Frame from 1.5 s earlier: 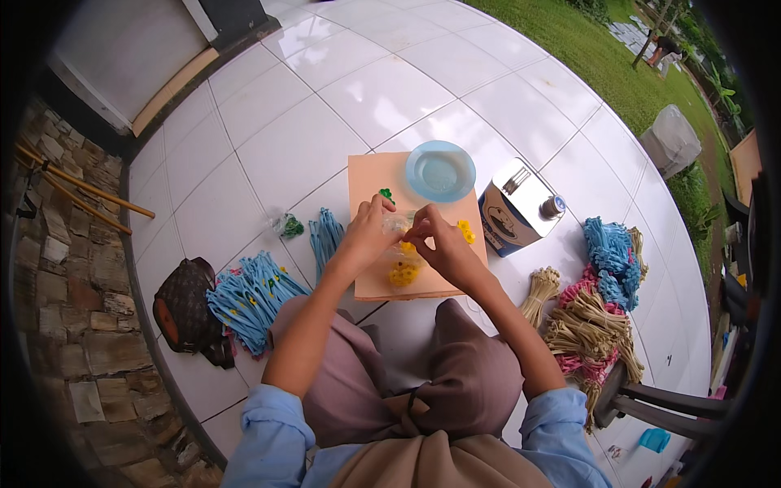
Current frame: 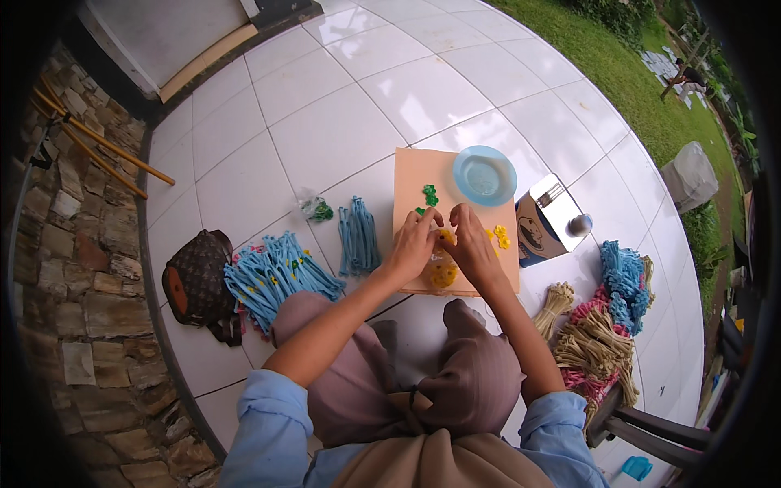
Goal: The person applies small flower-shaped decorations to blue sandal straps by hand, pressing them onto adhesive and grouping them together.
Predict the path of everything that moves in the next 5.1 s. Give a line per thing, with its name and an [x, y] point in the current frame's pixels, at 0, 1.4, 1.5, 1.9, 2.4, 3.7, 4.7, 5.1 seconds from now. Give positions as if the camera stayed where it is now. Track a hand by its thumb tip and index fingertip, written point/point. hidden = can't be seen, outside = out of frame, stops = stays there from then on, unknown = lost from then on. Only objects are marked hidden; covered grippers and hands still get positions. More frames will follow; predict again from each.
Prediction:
clear plastic bag of yellow flowers: [443, 261] [446, 255] [440, 254] [356, 213] [318, 236] stops
left hand: [435, 231]/[436, 220] [437, 234]/[434, 205] [427, 232]/[429, 203] [338, 200]/[313, 168] [306, 233]/[294, 222] [451, 223]/[449, 218] [463, 241]/[465, 233] [464, 172]/[463, 154]
right hand: [447, 237]/[455, 218] [494, 235]/[501, 222] [492, 229]/[504, 216] [365, 209]/[387, 148] [332, 229]/[341, 210] [503, 229]/[497, 214] [479, 209]/[483, 193] [503, 183]/[503, 154]

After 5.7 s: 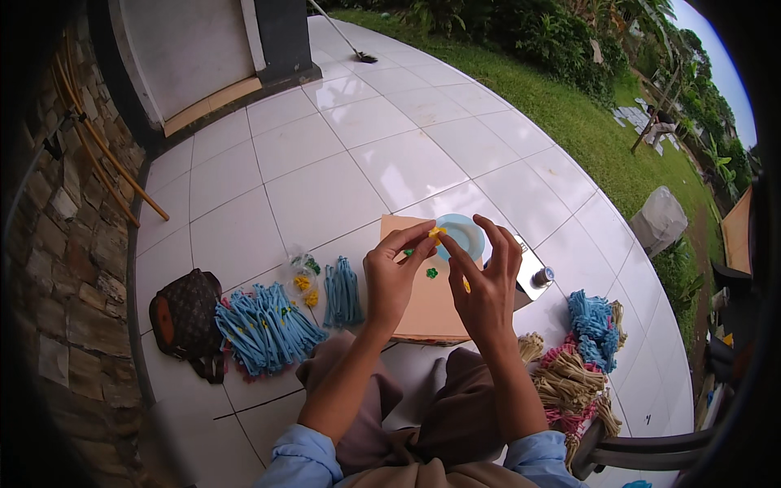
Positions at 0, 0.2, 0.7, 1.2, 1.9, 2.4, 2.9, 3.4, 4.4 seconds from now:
yellow flower decoration: [436, 232] [436, 232] [443, 238] [426, 295] stops
yellow flower decoration: hidden hidden hidden hidden [457, 269] [441, 245] [444, 242] [446, 224] [451, 267]
left hand: [434, 240]/[429, 221] [434, 241]/[432, 222] [434, 241]/[434, 226] [419, 288]/[423, 285] [454, 259]/[456, 257] [435, 242]/[437, 238] [437, 239]/[437, 233] [439, 223]/[418, 215] [449, 261]/[438, 251]
right hand: [457, 262]/[450, 237] [457, 263]/[447, 237] [467, 265]/[460, 238] [457, 299]/[454, 286] [462, 264]/[471, 254] [460, 266]/[461, 251] [458, 267]/[459, 252] [456, 244]/[453, 229] [483, 249]/[488, 233]

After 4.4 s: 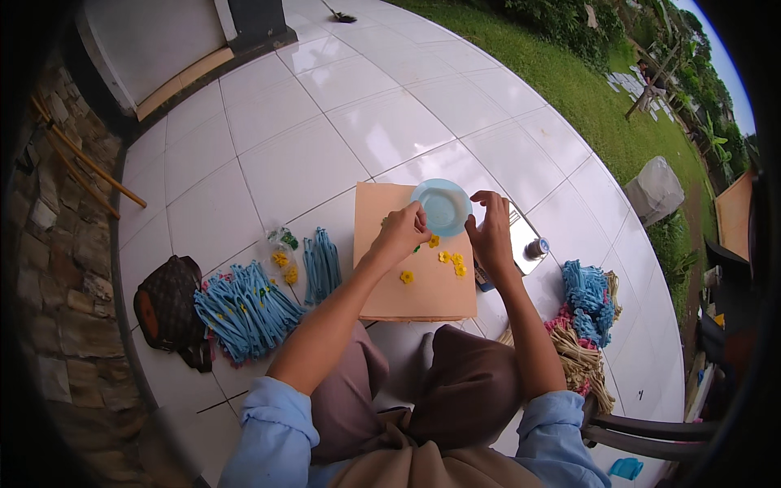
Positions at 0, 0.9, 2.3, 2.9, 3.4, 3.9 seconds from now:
yellow flower decoration: [433, 240] [427, 269] stops
yellow flower decoration: hidden hidden [430, 203] [434, 229] [439, 253] [440, 253]
left hand: [432, 233]/[419, 222] [444, 241]/[440, 237] [424, 196]/[424, 198] [432, 225]/[432, 223] [433, 243]/[434, 241] [449, 231]/[448, 228]
right hand: [470, 219]/[475, 202] [447, 239]/[463, 227] [450, 224]/[436, 205] [471, 220]/[470, 210] [459, 254]/[461, 241] [456, 238]/[466, 222]

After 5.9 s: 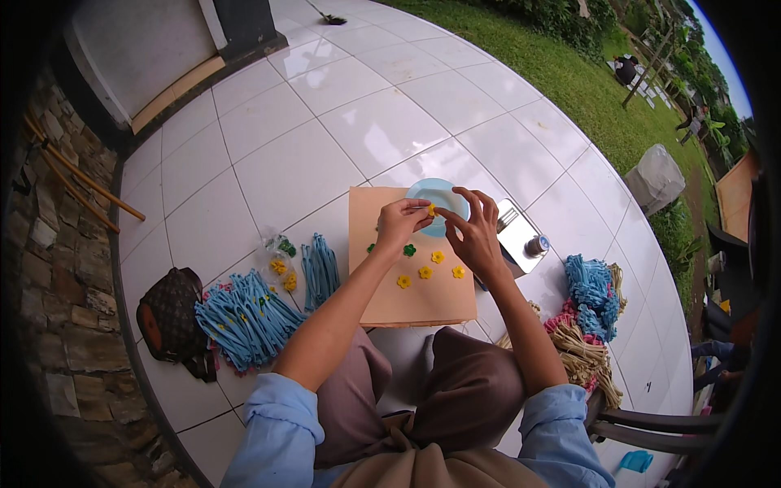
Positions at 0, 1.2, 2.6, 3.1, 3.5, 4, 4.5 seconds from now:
yellow flower decoration: [431, 210] [456, 255] stops
yellow flower decoration: [458, 272] hidden [419, 211] [419, 209] [422, 208] [445, 269] [444, 275]
left hand: [427, 210]/[429, 204] [445, 248]/[448, 243] [412, 210]/[410, 202] [415, 209]/[413, 200] [415, 208]/[414, 200] [445, 262]/[446, 259] [447, 230]/[439, 228]
right hand: [452, 225]/[442, 212] [460, 262]/[465, 248] [441, 227]/[442, 206] [436, 230]/[429, 212] [446, 222]/[440, 209] [476, 287]/[478, 282] [470, 264]/[475, 247]

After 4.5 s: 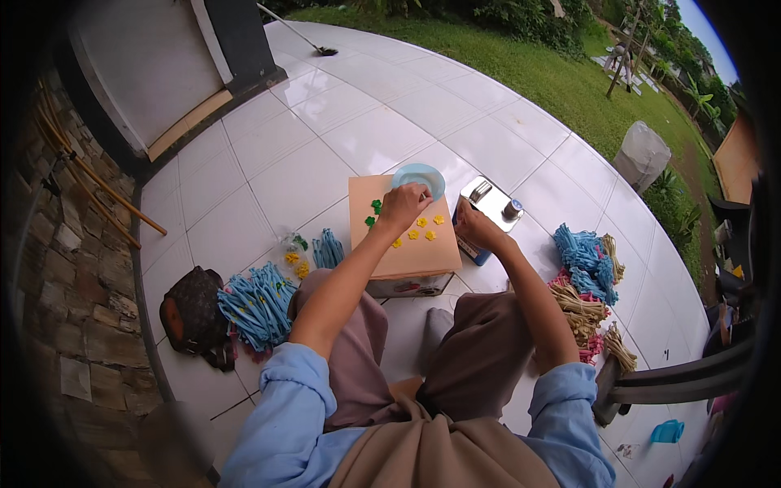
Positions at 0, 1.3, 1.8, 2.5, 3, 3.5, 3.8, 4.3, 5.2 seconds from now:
blue sandal strap: hidden [311, 249] [292, 233] [257, 166] [373, 227] [352, 220] stops
blue sandal strap: hidden hidden hidden [374, 252] [419, 241] [418, 219] [352, 187] [343, 194] [376, 197]
left hand: [430, 198]/[424, 197] [330, 287]/[326, 282] [320, 265]/[322, 267] [325, 196]/[333, 193] [377, 252]/[370, 249] [406, 242]/[409, 241] [369, 199]/[372, 193] [335, 191]/[282, 181] [367, 201]/[369, 206]
right hand: [455, 227]/[458, 214] [334, 281]/[337, 264] [327, 262]/[333, 247] [359, 199]/[374, 166] [408, 185]/[409, 177] [406, 178]/[402, 171] [374, 213]/[394, 173] [392, 208]/[385, 162] [390, 208]/[399, 144]

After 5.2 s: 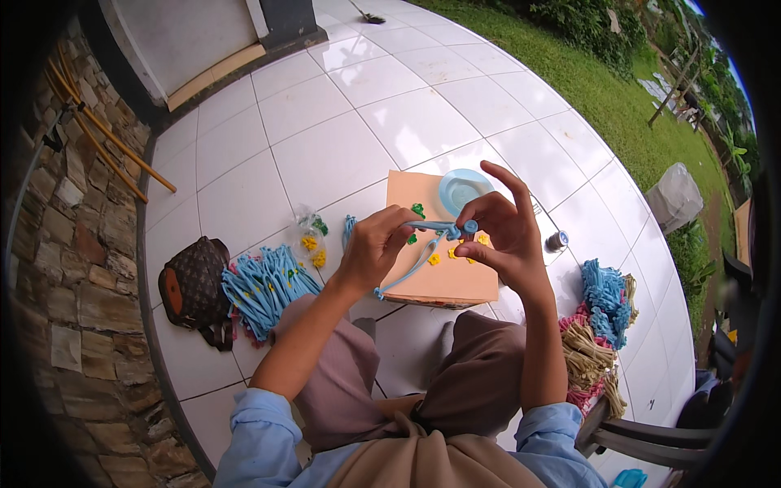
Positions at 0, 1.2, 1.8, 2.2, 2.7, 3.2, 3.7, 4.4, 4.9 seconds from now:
yellow flower decoration: [453, 253] [453, 253] [453, 253] [452, 253] [450, 224] [455, 219] [456, 193] [453, 188] [449, 186]
blue sandal strap: [433, 227] [402, 221] [418, 212] [416, 211] [417, 215] [424, 217] [431, 200] [419, 217] [422, 218]
left hand: [420, 227]/[416, 227] [425, 220]/[395, 215] [424, 205]/[407, 212] [431, 207]/[412, 213] [444, 218]/[412, 217] [444, 212]/[420, 213] [437, 199]/[430, 199] [436, 197]/[408, 210] [443, 198]/[411, 214]
right hand: [453, 252]/[477, 169] [521, 193]/[554, 161] [456, 262]/[455, 231] [455, 259]/[453, 225] [454, 236]/[463, 193] [464, 230]/[472, 211] [471, 196]/[493, 188] [469, 191]/[498, 184] [467, 188]/[498, 183]

